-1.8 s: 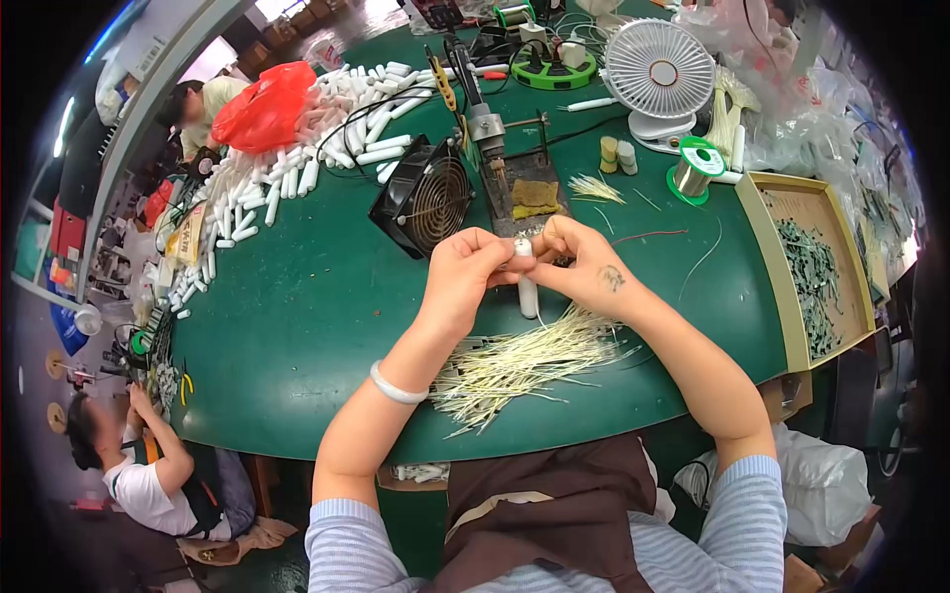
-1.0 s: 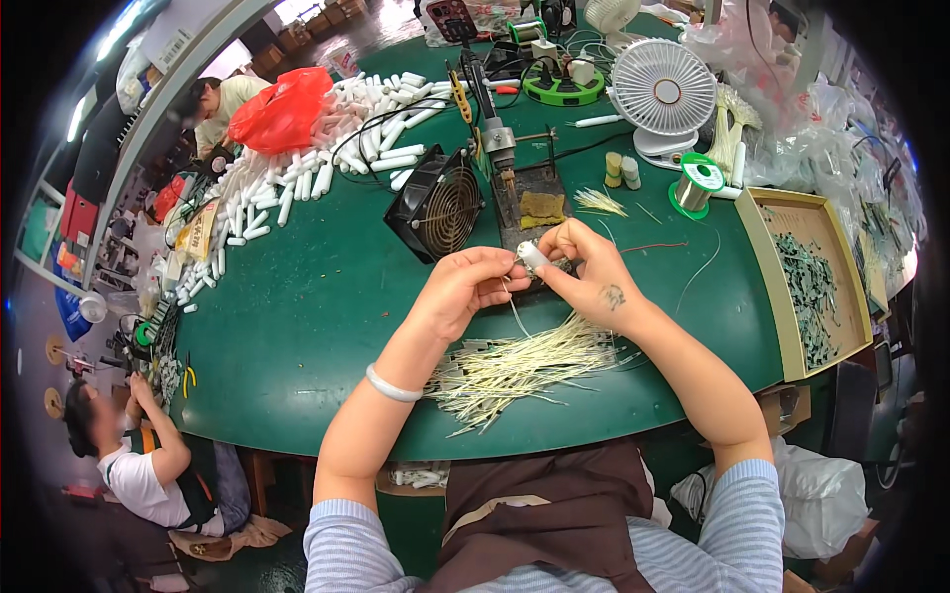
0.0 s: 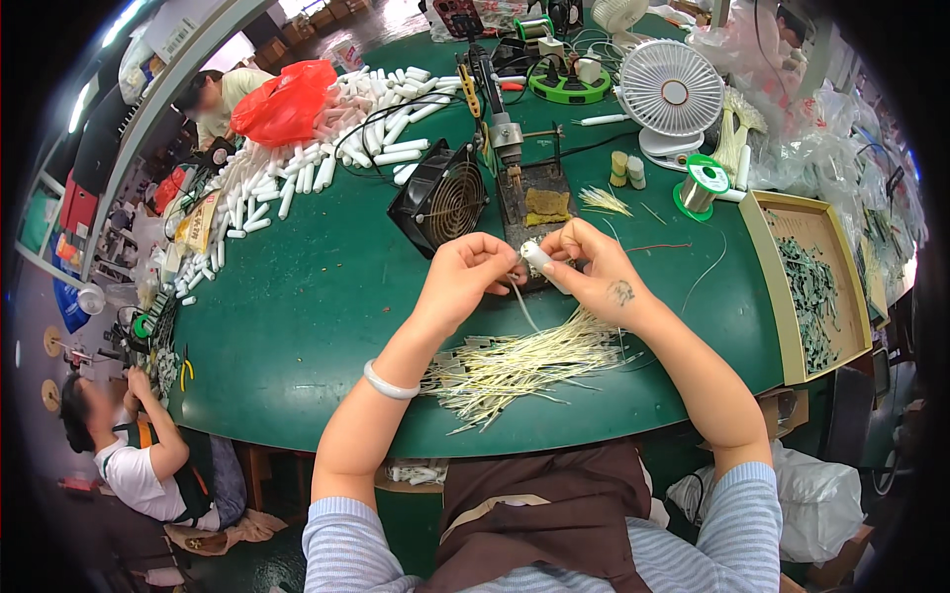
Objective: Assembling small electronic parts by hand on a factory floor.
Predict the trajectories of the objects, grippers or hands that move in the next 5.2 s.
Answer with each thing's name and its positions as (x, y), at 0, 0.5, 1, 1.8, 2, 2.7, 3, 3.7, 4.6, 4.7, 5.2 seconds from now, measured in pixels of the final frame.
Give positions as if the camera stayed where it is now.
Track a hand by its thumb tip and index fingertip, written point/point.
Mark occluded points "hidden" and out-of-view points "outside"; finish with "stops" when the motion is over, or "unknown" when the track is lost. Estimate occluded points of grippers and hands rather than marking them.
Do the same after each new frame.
white plastic tube: (539, 261) (539, 285) (538, 280) (539, 279) (539, 278) (540, 284) (538, 278) stops
cream lead wire with small circuit board: (521, 302) (525, 290) (513, 263) (516, 258) (516, 258) (522, 272) (517, 264) (514, 259) (519, 249) stops
left hand: (513, 255)/(516, 259) (515, 249)/(506, 260) (509, 239)/(514, 246) (512, 235)/(516, 241) (512, 236)/(518, 241) (522, 245)/(528, 249) (517, 238)/(521, 245) (514, 235)/(520, 242) (518, 229)/(522, 234) stops
right hand: (548, 266)/(576, 256) (545, 268)/(565, 264) (542, 262)/(556, 258) (552, 231)/(558, 231) (553, 231)/(558, 232) (547, 248)/(547, 239) (556, 250)/(561, 240) (540, 270)/(540, 272) (550, 230)/(555, 227) stops

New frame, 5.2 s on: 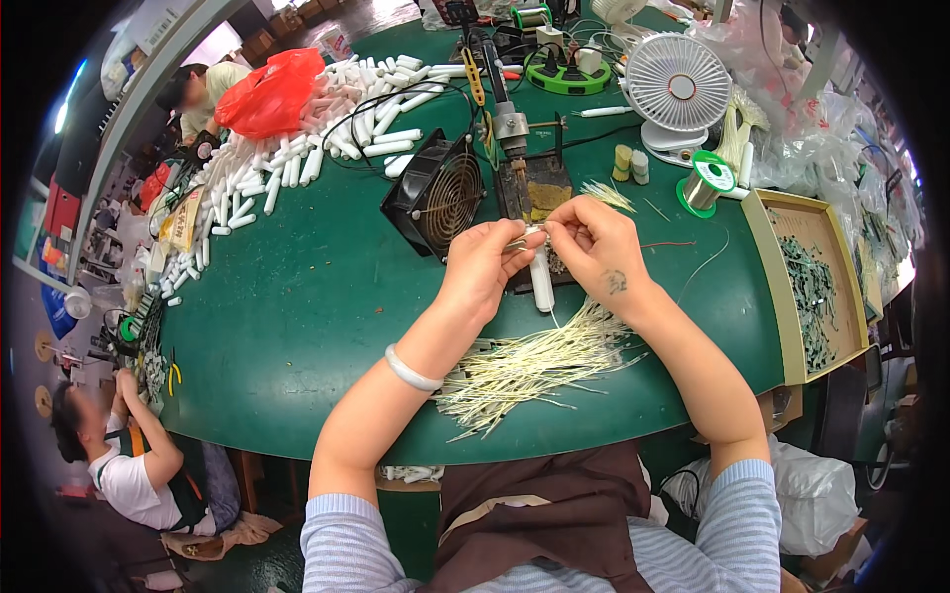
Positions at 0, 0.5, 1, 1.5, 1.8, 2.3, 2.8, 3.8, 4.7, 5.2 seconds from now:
white plastic tube: (540, 273) (543, 284) (515, 272) (428, 301) (346, 336) (367, 514) hidden hidden hidden hidden
white plastic tube: (272, 194) (272, 194) (272, 194) (272, 194) (272, 194) (272, 194) (272, 194) (541, 266) (533, 268) (548, 281)
cream lead wire with small circuit board: (518, 245) (519, 261) (527, 313) (480, 339) (396, 344) hidden hidden hidden hidden hidden
thin solder wire strand: (704, 262) (710, 267) (718, 277) (729, 287) (729, 279) (718, 289) (704, 265) (698, 298) (701, 292) (706, 285)
left hand: (517, 222)/(522, 229) (520, 236)/(527, 241) (464, 266)/(468, 281) (406, 312)/(402, 314) (310, 364)/(314, 368) (350, 509)/(343, 502) (275, 232)/(269, 224) (528, 319)/(522, 291) (467, 318)/(463, 313) (496, 315)/(494, 296)
right hand: (553, 224)/(559, 223) (580, 206)/(583, 207) (591, 211)/(588, 211) (573, 302)/(555, 294) (556, 329)/(549, 314) (562, 289)/(567, 288) (570, 259)/(566, 258) (541, 302)/(527, 274) (533, 301)/(530, 282) (523, 307)/(527, 298)

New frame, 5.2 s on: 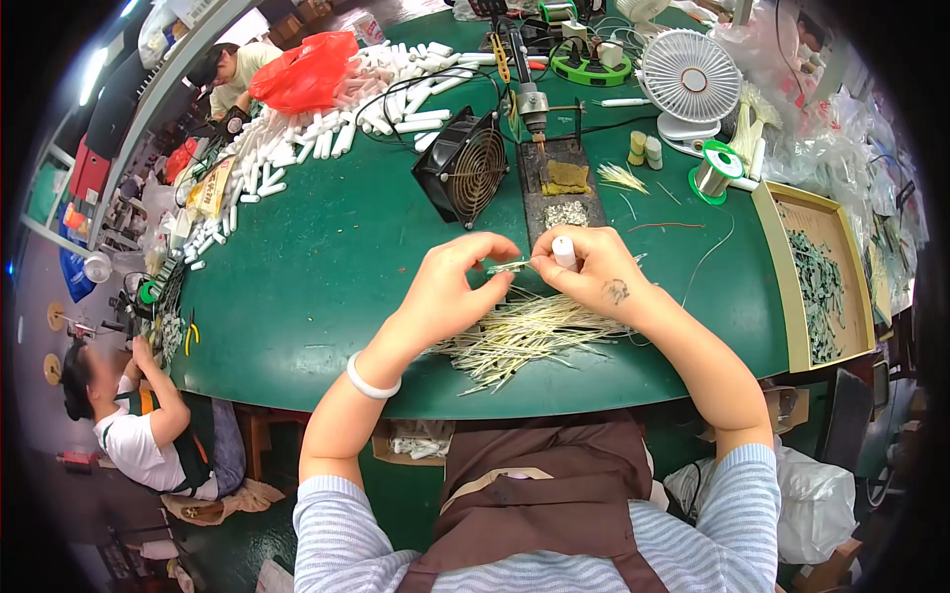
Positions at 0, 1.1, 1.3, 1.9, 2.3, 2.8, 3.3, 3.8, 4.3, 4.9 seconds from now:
cream lead wire with small circuit board: (511, 267) (546, 256) (546, 260) (538, 251) (540, 245) (541, 239) (532, 230) (539, 229) (538, 228) (541, 244)
left hand: (513, 271)/(511, 253) (536, 246)/(540, 241) (542, 247)/(543, 246) (535, 223)/(536, 227) (542, 209)/(533, 217) (543, 206)/(538, 214) (536, 201)/(535, 208) (538, 195)/(537, 202) (536, 196)/(536, 201) (540, 208)/(537, 216)
right hand: (538, 264)/(541, 258) (551, 248)/(554, 248) (553, 246)/(557, 246) (552, 249)/(550, 220) (554, 244)/(562, 203) (556, 234)/(563, 203) (566, 202)/(575, 204) (564, 197)/(572, 200) (563, 197)/(572, 197) (560, 243)/(588, 229)

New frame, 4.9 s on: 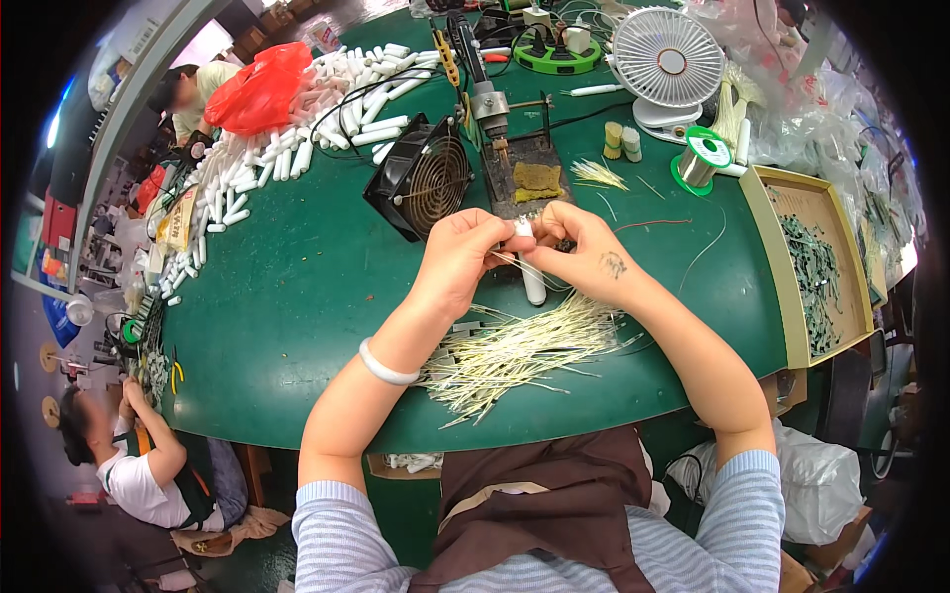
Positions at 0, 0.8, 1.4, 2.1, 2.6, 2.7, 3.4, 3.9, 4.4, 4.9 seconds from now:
white plastic tube: (530, 264) (533, 240) (530, 255) (525, 264) (530, 258) (530, 258) (528, 251) (529, 251) (532, 265) (448, 307)
cream lead wire with small circuit board: (512, 262) (521, 275) (517, 269) (516, 260) (515, 245) (515, 245) (518, 241) (518, 241) (520, 263) (465, 337)
left hand: (508, 221)/(505, 231) (504, 224)/(505, 218) (506, 224)/(511, 230) (502, 220)/(509, 223) (504, 211)/(515, 214) (503, 210)/(514, 214) (500, 204)/(511, 208) (501, 203)/(511, 207) (510, 226)/(515, 231) (349, 314)/(353, 322)
right hand: (533, 257)/(563, 240) (543, 253)/(573, 244) (541, 251)/(568, 243) (534, 248)/(558, 243) (543, 208)/(548, 205) (539, 209)/(544, 205) (536, 206)/(543, 203) (538, 204)/(545, 202) (569, 184)/(571, 184) (609, 151)/(606, 154)

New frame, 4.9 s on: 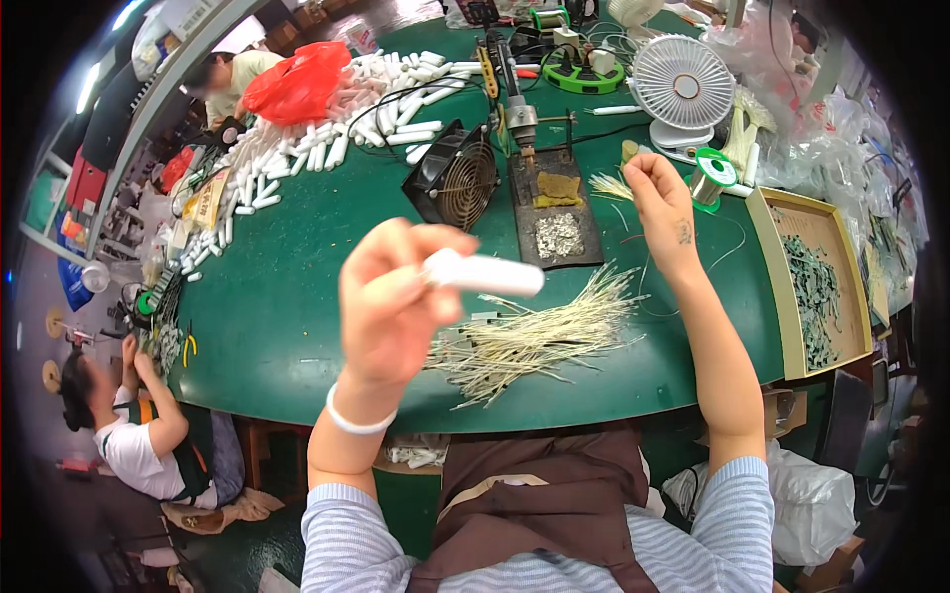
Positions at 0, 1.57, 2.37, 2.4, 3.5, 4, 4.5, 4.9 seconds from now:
white plastic tube: hidden hidden (475, 226) (495, 235) (548, 280) (554, 264) stops
cream lead wire with small circuit board: hidden hidden hidden hidden (516, 294) (531, 290) (528, 282) (534, 265)
thin solder wire strand: (721, 259) (718, 249) (691, 271) (692, 272) (702, 267) (703, 264) (713, 263) (714, 263)
left hand: (403, 269)/(402, 280) (374, 139)/(368, 132) (478, 228)/(464, 210) (502, 243)/(487, 222) (511, 276)/(510, 276) (520, 287)/(521, 279) (516, 253)/(517, 257) (533, 228)/(522, 238)
right hand: (628, 167)/(626, 169) (592, 229)/(593, 225) (548, 261)/(536, 224) (544, 266)/(534, 223) (539, 306)/(541, 286) (537, 278)/(544, 272) (548, 272)/(553, 257) (552, 257)/(544, 254)

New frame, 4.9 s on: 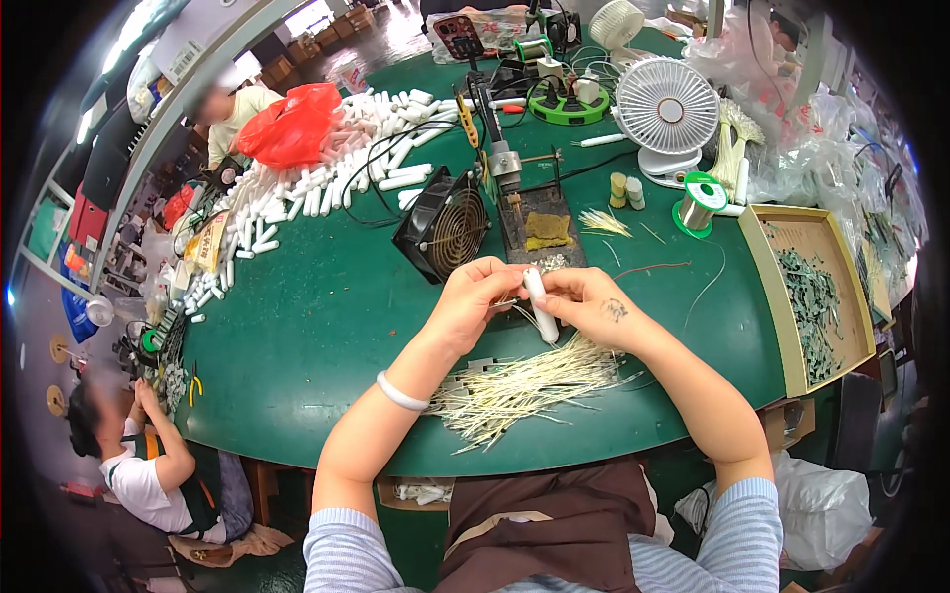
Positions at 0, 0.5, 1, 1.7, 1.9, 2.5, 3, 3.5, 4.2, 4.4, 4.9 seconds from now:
cream lead wire with small circuit board: (521, 310) (520, 298) (524, 291) (520, 287) (519, 289) (521, 295) (522, 300) (523, 298) (528, 294) stops
left hand: (517, 273)/(508, 285) (516, 266)/(514, 274) (519, 258)/(523, 261) (516, 254)/(522, 258) (513, 260)/(521, 261) (516, 268)/(521, 274) (513, 267)/(516, 273) (515, 265)/(520, 271) (517, 256)/(522, 263) unknown
right hand: (539, 301)/(531, 297) (545, 289)/(543, 287) (546, 258)/(553, 258) (543, 255)/(549, 255) (549, 255)/(554, 255) (537, 296)/(563, 290) (543, 293)/(570, 286) (556, 267)/(569, 272) (546, 255)/(551, 251) stops

